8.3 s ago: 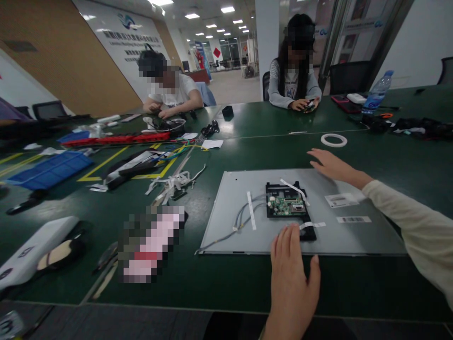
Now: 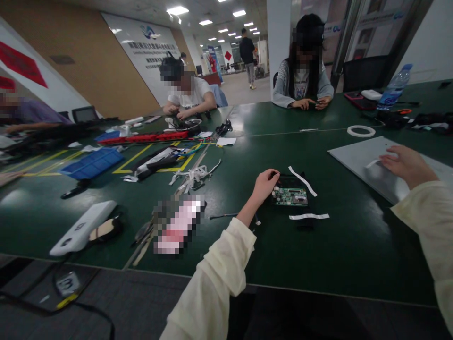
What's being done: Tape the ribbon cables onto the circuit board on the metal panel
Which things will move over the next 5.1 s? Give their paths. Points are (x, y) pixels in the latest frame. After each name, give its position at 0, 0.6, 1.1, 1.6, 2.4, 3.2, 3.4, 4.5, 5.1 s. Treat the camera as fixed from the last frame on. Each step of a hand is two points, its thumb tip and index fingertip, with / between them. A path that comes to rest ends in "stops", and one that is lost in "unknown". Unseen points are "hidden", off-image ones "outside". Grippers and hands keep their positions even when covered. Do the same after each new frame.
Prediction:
gray metal panel: (407, 179) (407, 179) (407, 179) (407, 179) (407, 179) (392, 175) (391, 175) (355, 206) (328, 206)
circuit board in black bracket with cables: (290, 194) (291, 195) (291, 196) (293, 197) hidden (294, 198) (294, 199) (282, 178) (284, 185)
white tape strip: hidden hidden (375, 153) (300, 167) (261, 189) (268, 187) (269, 188) (244, 174) (253, 178)
white tape strip: (309, 216) (309, 216) (309, 216) (309, 216) (309, 216) (311, 220) (312, 220) (308, 199) (308, 203)
white tape strip: (303, 180) (303, 180) (303, 180) (303, 180) (303, 180) (301, 189) (301, 189) (293, 159) (295, 169)
left hand: (279, 175)/(281, 175) (280, 176)/(283, 177) (280, 177)/(283, 178) (281, 179)/(284, 174) (285, 183)/(285, 180) (279, 171)/(283, 179) (282, 178)/(282, 179) (266, 162)/(267, 157) (271, 170)/(270, 166)

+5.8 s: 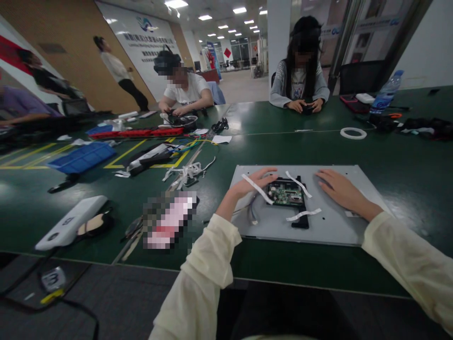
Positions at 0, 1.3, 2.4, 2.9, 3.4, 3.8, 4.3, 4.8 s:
circuit board in black bracket with cables: (286, 195) (300, 186) stops
white tape strip: (258, 189) (283, 207) (288, 211) (289, 210) (296, 220) (298, 221) (301, 224) (302, 226)
white tape strip: (304, 213) (304, 213) (321, 196) (321, 198) (322, 207) stops
left hand: (277, 181)/(279, 170) (309, 199)/(315, 192) (312, 196)/(317, 197) (317, 202)/(315, 205) (315, 208)/(318, 211) (313, 206)/(316, 200) (314, 208)/(317, 202) (310, 207)/(311, 202)
right hand: (321, 185)/(316, 174) (334, 182)/(330, 180) (336, 192)/(330, 193) (330, 193)/(324, 196) (328, 209)/(329, 215) (327, 208)/(330, 215) (325, 206)/(329, 210) (332, 207)/(337, 208)

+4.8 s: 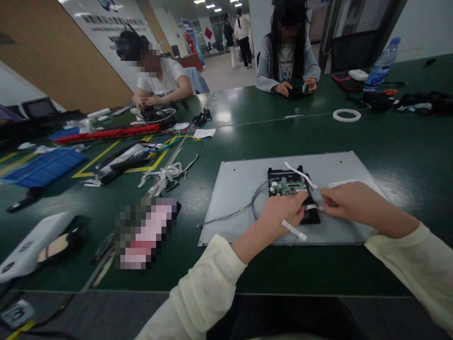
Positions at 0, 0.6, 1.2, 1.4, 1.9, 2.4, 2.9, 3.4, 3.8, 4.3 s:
white tape strip: (294, 230) (289, 228) (285, 215) (286, 214) (289, 207) (288, 200) (287, 198) (287, 198) (287, 198) (286, 216)
white tape strip: (302, 175) (302, 175) (302, 175) (302, 175) (295, 167) (305, 173) (304, 174) (303, 174) (303, 174) (298, 172)
left hand: (301, 208)/(303, 201) (294, 206)/(297, 204) (294, 192)/(299, 183) (292, 190)/(298, 181) (299, 184)/(296, 166) (297, 182)/(295, 168) (296, 183)/(294, 168) unknown
right hand: (325, 205)/(331, 204) (326, 193)/(324, 188) (324, 181)/(317, 180) (326, 178)/(317, 176) (326, 177)/(316, 176) (324, 184)/(315, 182) (320, 186)/(312, 185) (319, 188)/(312, 185) (321, 187)/(315, 188) (320, 194)/(320, 206)

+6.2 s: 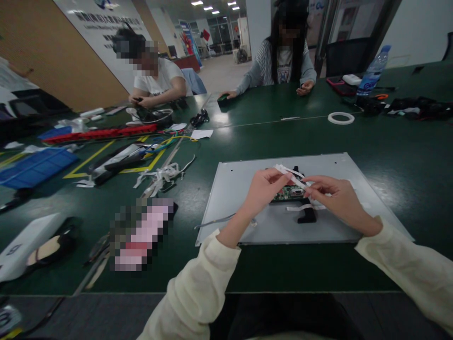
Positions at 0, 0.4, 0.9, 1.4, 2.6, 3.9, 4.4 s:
white tape strip: (292, 178) (291, 179) (278, 173) (274, 171) (272, 172) (271, 178) (250, 171)
left hand: (291, 173)/(293, 180) (289, 173)/(290, 178) (281, 171)/(280, 174) (272, 165)/(279, 164) (275, 164)/(280, 170) (272, 163)/(277, 162) (245, 151)/(253, 151)
right hand: (307, 192)/(302, 184) (304, 193)/(297, 181) (285, 173)/(288, 184) (278, 188)/(278, 196) (276, 188)/(273, 195) (274, 190)/(269, 198) (277, 194)/(270, 181)

